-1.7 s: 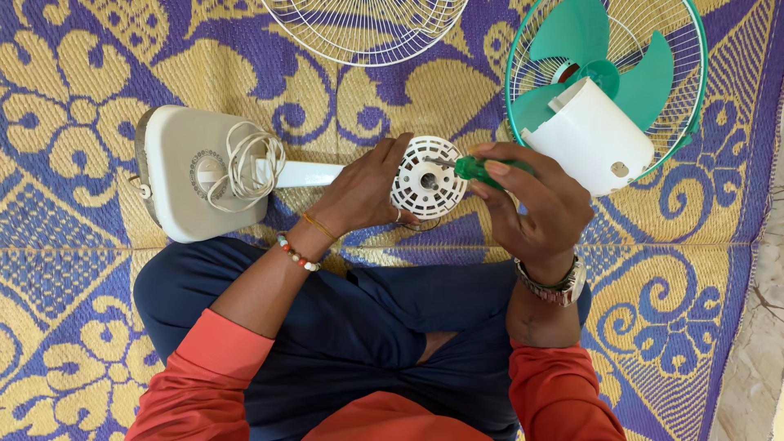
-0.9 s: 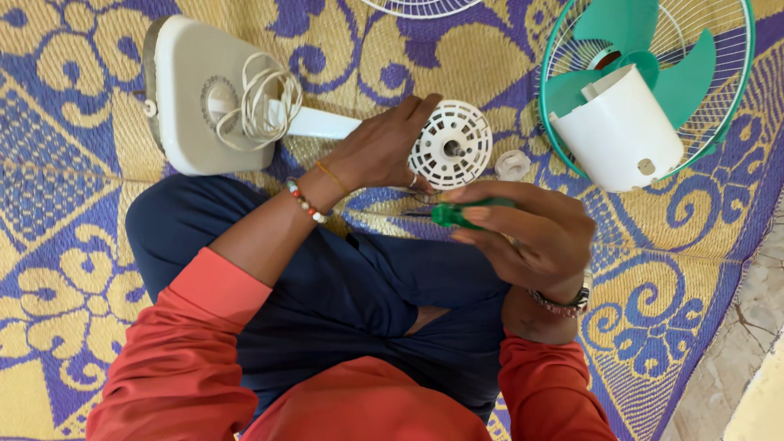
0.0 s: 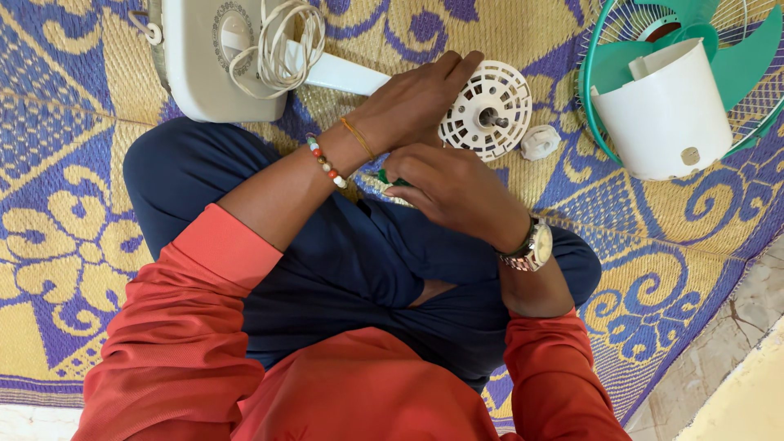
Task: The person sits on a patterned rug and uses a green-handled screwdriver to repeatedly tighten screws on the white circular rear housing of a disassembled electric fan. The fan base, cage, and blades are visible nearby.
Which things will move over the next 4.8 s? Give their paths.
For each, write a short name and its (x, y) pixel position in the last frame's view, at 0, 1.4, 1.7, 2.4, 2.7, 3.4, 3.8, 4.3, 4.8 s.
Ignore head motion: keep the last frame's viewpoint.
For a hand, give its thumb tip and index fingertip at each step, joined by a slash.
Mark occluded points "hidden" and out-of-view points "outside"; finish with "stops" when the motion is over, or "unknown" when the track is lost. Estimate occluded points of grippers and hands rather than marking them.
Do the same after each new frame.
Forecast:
green-handled screwdriver: (392, 179) (614, 126) (585, 110) (533, 120) (531, 122) (518, 129) (522, 130) (522, 126) (542, 131)
left hand: (445, 141)/(477, 53) (443, 166)/(479, 55) (434, 138)/(484, 55) (443, 144)/(483, 53) (440, 142)/(482, 55) (437, 146)/(479, 57) (433, 143)/(480, 56) (441, 144)/(484, 54) (442, 149)/(484, 54)
right hand: (392, 197)/(395, 175) (636, 155)/(760, 134) (592, 125)/(693, 105) (525, 132)/(567, 107) (523, 136)/(563, 113) (496, 151)/(550, 131) (518, 155)/(557, 139) (515, 150)/(545, 127) (546, 164)/(545, 140)

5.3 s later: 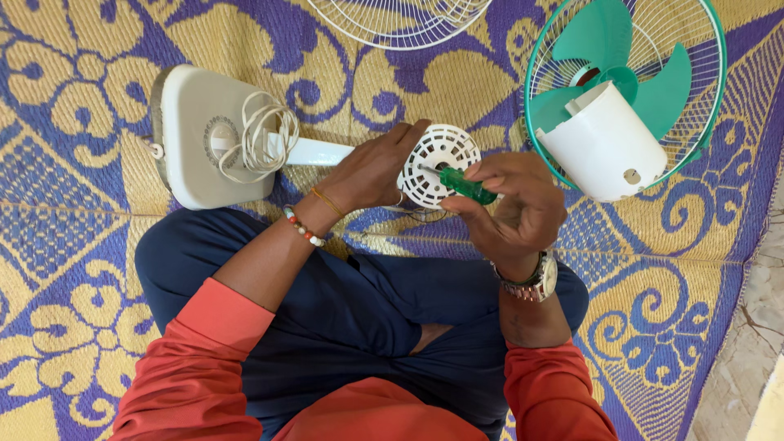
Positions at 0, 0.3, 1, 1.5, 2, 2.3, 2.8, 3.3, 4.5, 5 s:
green-handled screwdriver: (454, 180) (447, 179) (445, 182) (448, 178) (439, 178) (442, 186) (445, 175) (436, 176) (448, 173) (446, 171)
right hand: (443, 204)/(492, 181) (436, 204)/(467, 187) (422, 212)/(441, 193) (432, 196)/(457, 192) (438, 202)/(450, 183) (422, 216)/(442, 208) (437, 197)/(458, 186) (437, 193)/(446, 183) (440, 194)/(458, 182) (440, 208)/(458, 188)

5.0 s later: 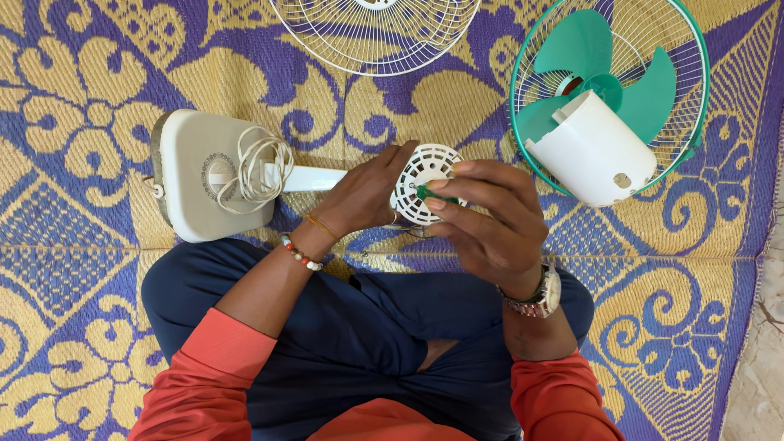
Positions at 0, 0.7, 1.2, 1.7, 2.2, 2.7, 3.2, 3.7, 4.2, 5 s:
right hand: (423, 228)/(436, 207) (430, 204)/(441, 190) (418, 214)/(436, 205) (436, 210)/(441, 198) (421, 226)/(441, 208) (436, 210)/(446, 189) (426, 226)/(443, 202) (430, 210)/(445, 200) (437, 209)/(442, 197) (423, 235)/(439, 207)

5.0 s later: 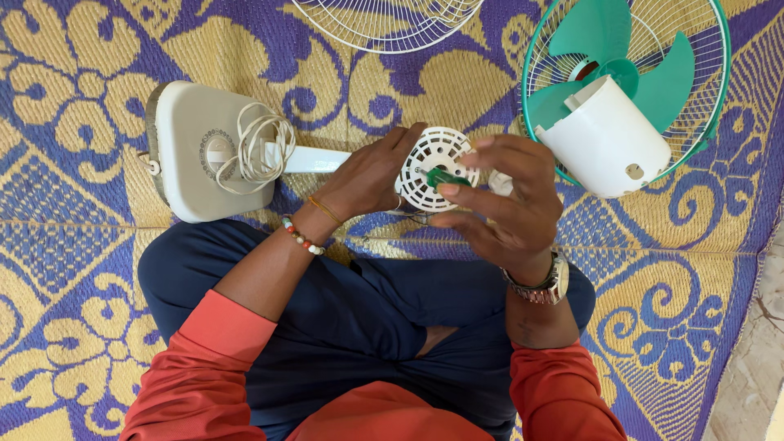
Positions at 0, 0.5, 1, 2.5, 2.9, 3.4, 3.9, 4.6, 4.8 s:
right hand: (432, 219)/(451, 190) (434, 198)/(456, 201) (436, 201)/(455, 190) (421, 220)/(436, 203) (421, 227)/(439, 206) (427, 210)/(438, 203) (444, 196)/(453, 187) (428, 218)/(444, 209) (435, 201)/(444, 190)

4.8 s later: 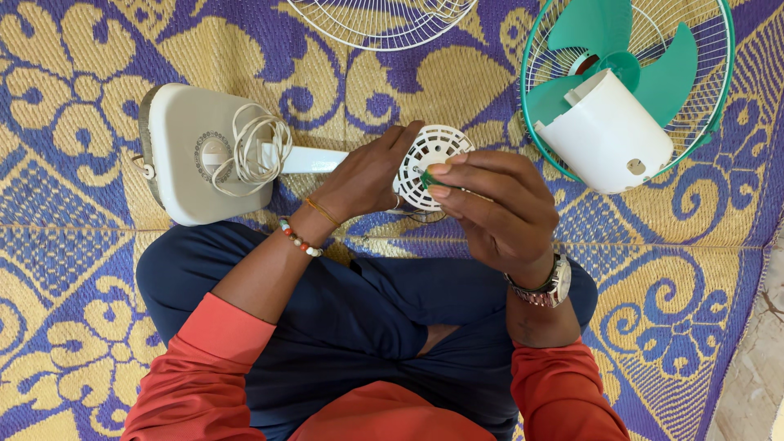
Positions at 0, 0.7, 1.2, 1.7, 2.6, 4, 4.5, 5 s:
right hand: (432, 199)/(439, 188) (417, 210)/(434, 202) (431, 200)/(445, 185) (430, 213)/(447, 192) (436, 183)/(445, 175) (431, 199)/(449, 188) (432, 191)/(443, 173) (453, 183)/(457, 171)

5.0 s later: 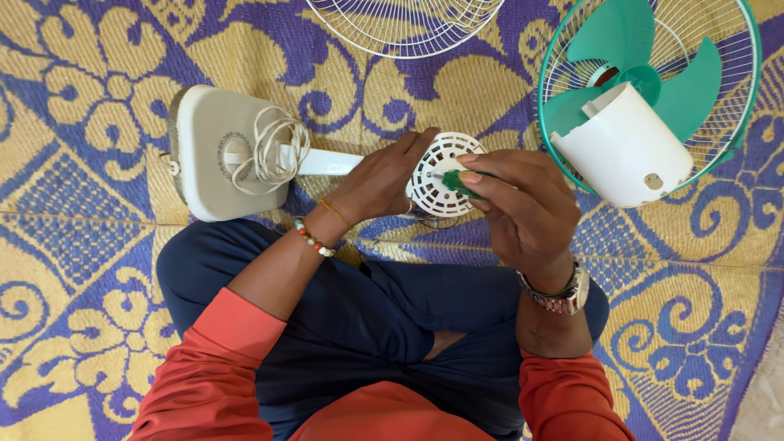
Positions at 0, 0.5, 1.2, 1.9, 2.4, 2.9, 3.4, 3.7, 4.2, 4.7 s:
right hand: (467, 191)/(472, 179) (452, 204)/(468, 181) (448, 210)/(465, 186) (462, 197)/(470, 183) (447, 207)/(468, 191) (464, 191)/(472, 178) (443, 202)/(461, 193) (440, 216)/(463, 187) (443, 196)/(460, 178) (460, 189)/(469, 174)

